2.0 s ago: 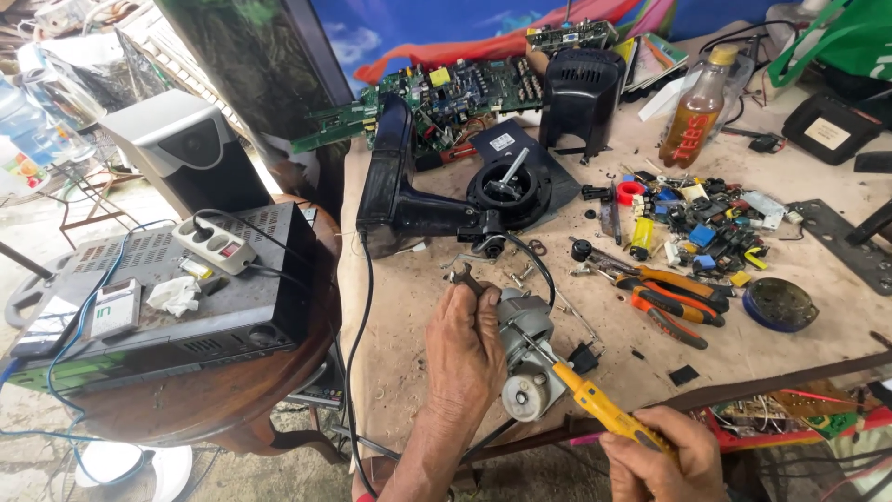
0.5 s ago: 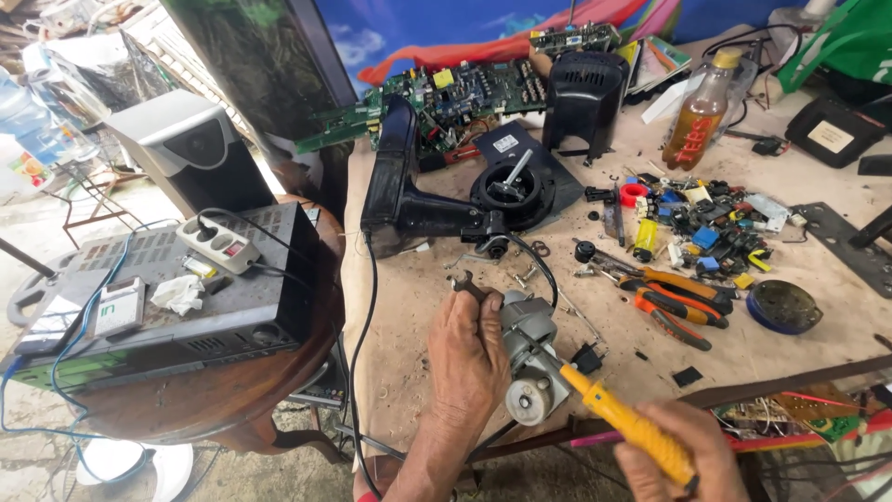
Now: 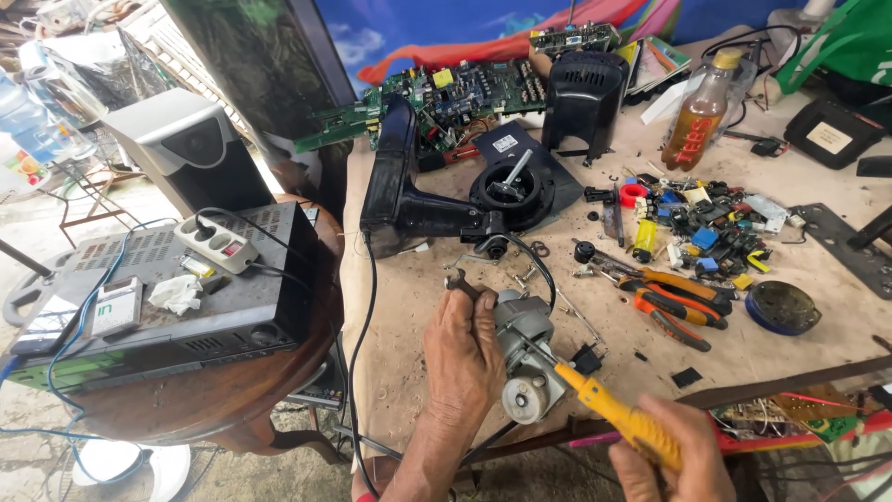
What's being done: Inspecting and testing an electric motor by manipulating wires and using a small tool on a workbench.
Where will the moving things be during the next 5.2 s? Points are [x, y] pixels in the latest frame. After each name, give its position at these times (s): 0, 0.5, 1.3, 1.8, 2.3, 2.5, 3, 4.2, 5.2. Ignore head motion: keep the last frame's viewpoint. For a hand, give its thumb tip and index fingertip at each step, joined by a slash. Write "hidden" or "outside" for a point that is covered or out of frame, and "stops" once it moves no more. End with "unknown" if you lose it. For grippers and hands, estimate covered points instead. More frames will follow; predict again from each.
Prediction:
yellow-handled screwdriver: [602, 403] [610, 403] [608, 342] stops
small metal wrench: [474, 293] [475, 291] [474, 295] [472, 298] [472, 299] [473, 298] [478, 293] [450, 311] [436, 300]
left hand: [488, 296]/[490, 306] [489, 295]/[491, 303] [491, 299]/[494, 300] [491, 304]/[492, 306] [494, 306]/[496, 306] [496, 306]/[495, 305] [501, 307]/[500, 309] [465, 310]/[477, 303] [497, 343]/[516, 308]
right hand: [628, 443]/[644, 410] [633, 442]/[642, 442] [557, 351]/[562, 334] [518, 341]/[530, 329] [518, 345]/[530, 330] [522, 344]/[534, 331] [523, 351]/[532, 338] [521, 352]/[513, 317] [528, 354]/[521, 321]

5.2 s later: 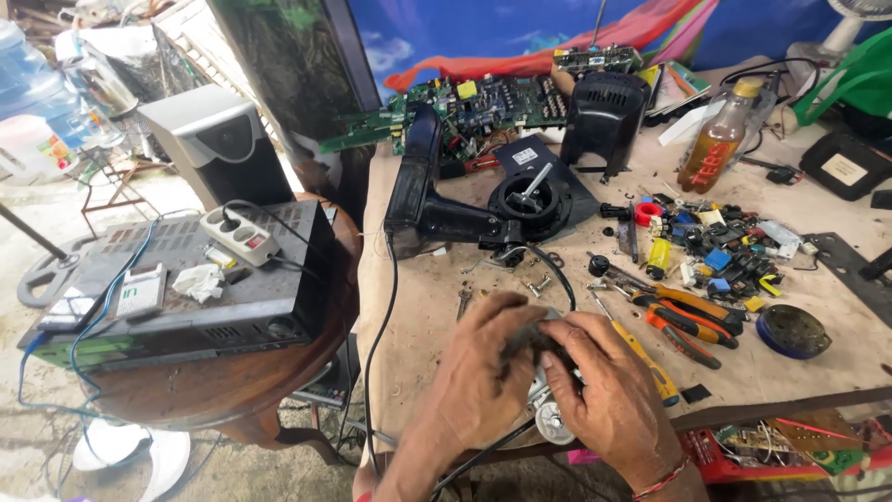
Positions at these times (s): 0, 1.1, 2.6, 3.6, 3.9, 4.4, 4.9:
grey electric motor: [537, 365] [519, 363] [511, 358] stops
left hand: [520, 347]/[539, 315] [513, 333]/[520, 328] [506, 328]/[512, 322] stops
right hand: [547, 361]/[542, 328] [538, 356]/[546, 345] [528, 353]/[537, 341] stops

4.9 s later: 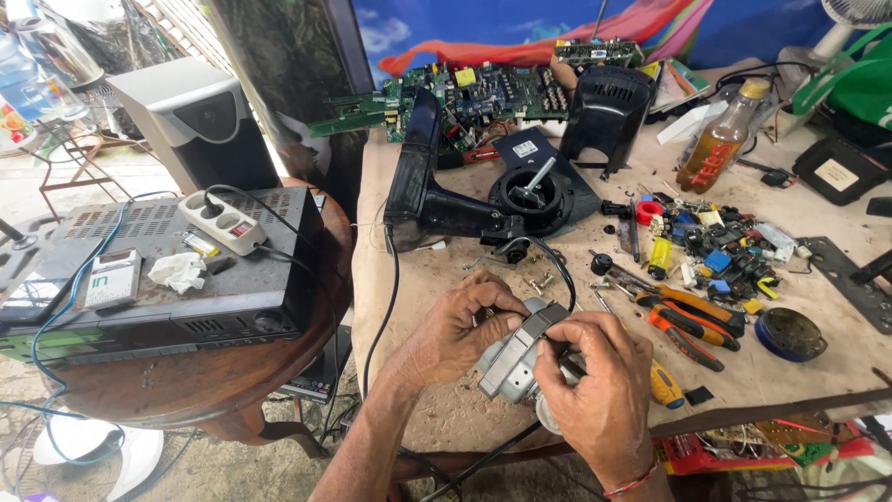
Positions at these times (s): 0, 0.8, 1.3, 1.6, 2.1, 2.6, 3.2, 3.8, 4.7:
grey electric motor: [524, 357] [528, 356] [528, 357] [530, 355] [528, 356] [532, 350] [550, 385] stops
small silver bolt: hidden [553, 344] [559, 334] [556, 335] [531, 332] [535, 323] [575, 343] [595, 355] [611, 404]
left hand: [521, 325]/[524, 320] [513, 320]/[520, 317] [513, 321]/[516, 329] [507, 320]/[516, 321] [502, 320]/[513, 317] [490, 306]/[500, 296] [478, 437]/[477, 424] [482, 432]/[485, 423] [487, 446]/[485, 444]
right hand: [542, 351]/[552, 338] [555, 359]/[565, 350] [562, 354]/[572, 342] [555, 354]/[568, 346] [535, 356]/[542, 346] [541, 347]/[549, 336] [578, 360]/[590, 355] [596, 372]/[608, 369] [607, 419]/[636, 411]

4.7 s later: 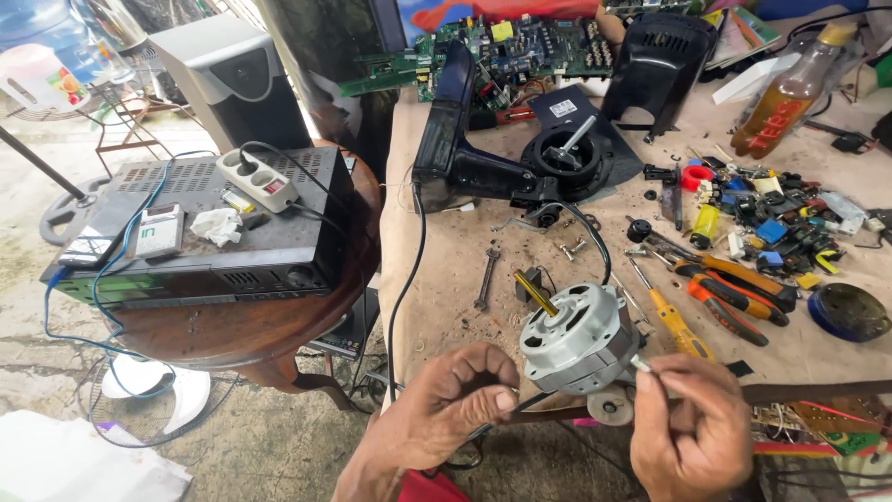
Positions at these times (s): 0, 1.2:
small silver bolt: [643, 365] [535, 412]
right hand: [637, 381]/[669, 373] [547, 429]/[568, 410]

